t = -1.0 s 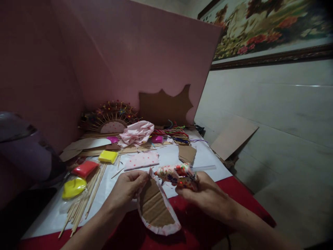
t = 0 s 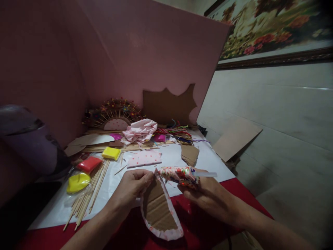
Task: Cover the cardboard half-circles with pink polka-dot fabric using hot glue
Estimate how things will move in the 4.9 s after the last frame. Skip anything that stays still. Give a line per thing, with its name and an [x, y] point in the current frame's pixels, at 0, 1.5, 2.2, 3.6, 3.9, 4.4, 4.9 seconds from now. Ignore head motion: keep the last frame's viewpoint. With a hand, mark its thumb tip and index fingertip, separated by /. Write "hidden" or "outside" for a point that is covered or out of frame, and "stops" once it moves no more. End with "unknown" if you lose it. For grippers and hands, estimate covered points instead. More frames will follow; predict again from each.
cardboard half-circle edged with pink polka-dot fabric: [159, 208] [156, 212] [155, 210] [168, 202] [167, 204] [168, 205] [167, 207]
floral-patterned hot glue gun: [184, 176] [184, 168] [189, 154] [193, 155] stops
left hand: [158, 171]/[152, 187] [155, 171]/[153, 185] [154, 170]/[155, 182] [153, 167]/[155, 180] [157, 171]/[155, 178] [157, 175]/[156, 178] [154, 179]/[157, 174]
right hand: [184, 184]/[183, 190] [181, 176]/[180, 179] [192, 158]/[194, 155] [158, 178]/[160, 182] [159, 180]/[159, 184] [158, 180]/[159, 184] [156, 175]/[155, 181]

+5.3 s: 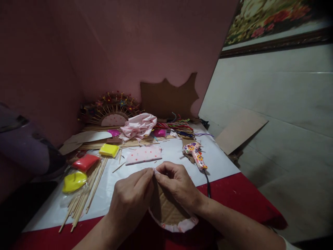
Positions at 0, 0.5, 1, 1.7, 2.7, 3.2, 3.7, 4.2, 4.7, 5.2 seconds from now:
cardboard half-circle edged with pink polka-dot fabric: [168, 206] [168, 204] [167, 203] [164, 199] [162, 203] [159, 208] [171, 211] [170, 205] [170, 206] [165, 196]
left hand: [151, 179]/[156, 180] [153, 180]/[159, 172] [152, 179]/[156, 169] [152, 177]/[161, 169] [153, 178]/[154, 170] [155, 169]/[150, 183] [160, 176]/[155, 186] [158, 173]/[156, 180] [160, 174]/[159, 181] [151, 167]/[151, 172]
right hand: [154, 172]/[154, 179] [156, 170]/[154, 173] [157, 170]/[156, 173] [159, 168]/[157, 171] [159, 166]/[162, 173] [157, 169]/[159, 176] [156, 170]/[161, 178] [167, 157]/[157, 172] [156, 175]/[159, 175] [167, 163]/[164, 163]

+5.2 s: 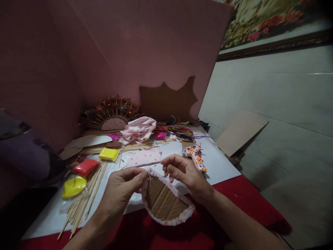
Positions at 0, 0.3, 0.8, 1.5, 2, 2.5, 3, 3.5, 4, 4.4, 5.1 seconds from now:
cardboard half-circle edged with pink polka-dot fabric: [164, 201] [166, 204] [166, 204] [168, 200] [171, 205] [170, 206] [169, 211] [169, 214] [166, 208] [159, 203] [154, 191]
left hand: [150, 171]/[150, 176] [152, 173]/[152, 178] [151, 172]/[151, 179] [152, 171]/[160, 178] [153, 176]/[147, 172] [144, 164]/[148, 180] [157, 175]/[155, 183] [158, 176]/[155, 181] [160, 178]/[157, 181] [152, 175]/[153, 170] [149, 170]/[149, 165]
right hand: [166, 167]/[163, 167] [165, 163]/[165, 170] [164, 170]/[167, 174] [161, 187]/[162, 185] [159, 192]/[163, 187] [158, 194]/[163, 188] [158, 195]/[162, 192] [157, 194]/[163, 189] [154, 194]/[162, 187] [162, 128]/[163, 132] [159, 122]/[160, 119]

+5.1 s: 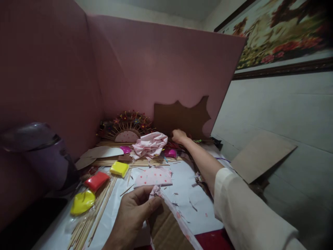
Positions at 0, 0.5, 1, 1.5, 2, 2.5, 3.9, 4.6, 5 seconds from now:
cardboard half-circle edged with pink polka-dot fabric: [169, 226] [169, 228] [172, 234] [177, 238] [180, 232] [180, 224] [177, 245] [175, 248] [177, 249]
short brown cylinder: hidden [170, 131] [175, 140] stops
left hand: [164, 197]/[163, 189] [163, 197]/[163, 192] [164, 198]/[163, 192] [149, 183]/[155, 189] [154, 187]/[151, 185] [159, 191]/[156, 189] [168, 206]/[165, 204] [167, 209]/[163, 203] [170, 215]/[167, 206]
right hand: [172, 138]/[172, 135] [174, 131]/[174, 126] [163, 183]/[165, 188] [172, 212]/[177, 209] [176, 208]/[180, 205] [177, 201]/[182, 200] [170, 217]/[174, 217] [169, 218]/[174, 219] [171, 219]/[175, 217]

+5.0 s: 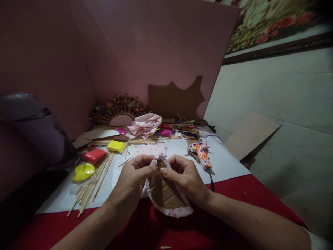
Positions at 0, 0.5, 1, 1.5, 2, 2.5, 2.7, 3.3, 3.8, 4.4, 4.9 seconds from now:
cardboard half-circle edged with pink polka-dot fabric: [166, 189] [165, 190] [165, 192] [168, 192] [168, 196] [168, 195] [168, 202] [171, 188] [173, 181] [177, 177] [175, 178]
left hand: [161, 166]/[158, 161] [159, 161]/[155, 164] [159, 165]/[153, 164] [166, 171]/[161, 162] [161, 163]/[161, 169] [159, 158]/[160, 170] [163, 166]/[160, 172] [144, 150]/[143, 161] [156, 157]/[153, 165] [163, 161]/[164, 172] [159, 157]/[167, 165]
right hand: [162, 170]/[166, 170] [161, 172]/[164, 173] [159, 173]/[165, 174] [161, 169]/[166, 170] [162, 173]/[167, 176] [160, 175]/[165, 176] [160, 180]/[166, 180] [165, 166]/[171, 170] [171, 159]/[174, 164] [173, 155]/[175, 162] [172, 156]/[174, 162]

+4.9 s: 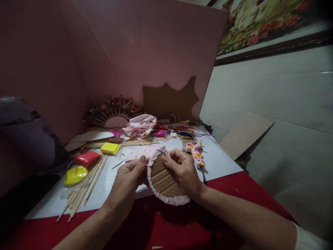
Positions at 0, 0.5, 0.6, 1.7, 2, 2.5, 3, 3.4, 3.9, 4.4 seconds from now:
cardboard half-circle edged with pink polka-dot fabric: [165, 178] [166, 178] [166, 178] [166, 177] [160, 177] [157, 176] [157, 176] [156, 181] [160, 189] [159, 192]
floral-patterned hot glue gun: [195, 149] [195, 149] [195, 149] [195, 149] [195, 149] [192, 148] [192, 148] [216, 140] [181, 173] [177, 169]
left hand: [150, 158]/[158, 165] [155, 161]/[158, 170] [156, 162]/[157, 172] [156, 166]/[159, 161] [151, 163]/[155, 162] [150, 162]/[152, 159] [150, 163]/[152, 159] [151, 165]/[153, 164] [156, 168]/[159, 164] [158, 170]/[163, 165]
right hand: [163, 156]/[166, 162] [162, 156]/[168, 163] [162, 157]/[168, 163] [163, 153]/[166, 163] [190, 126]/[185, 130] [188, 151]/[197, 147] [192, 154]/[195, 146] [207, 150]/[206, 146] [176, 193]/[178, 200] [176, 186]/[176, 195]

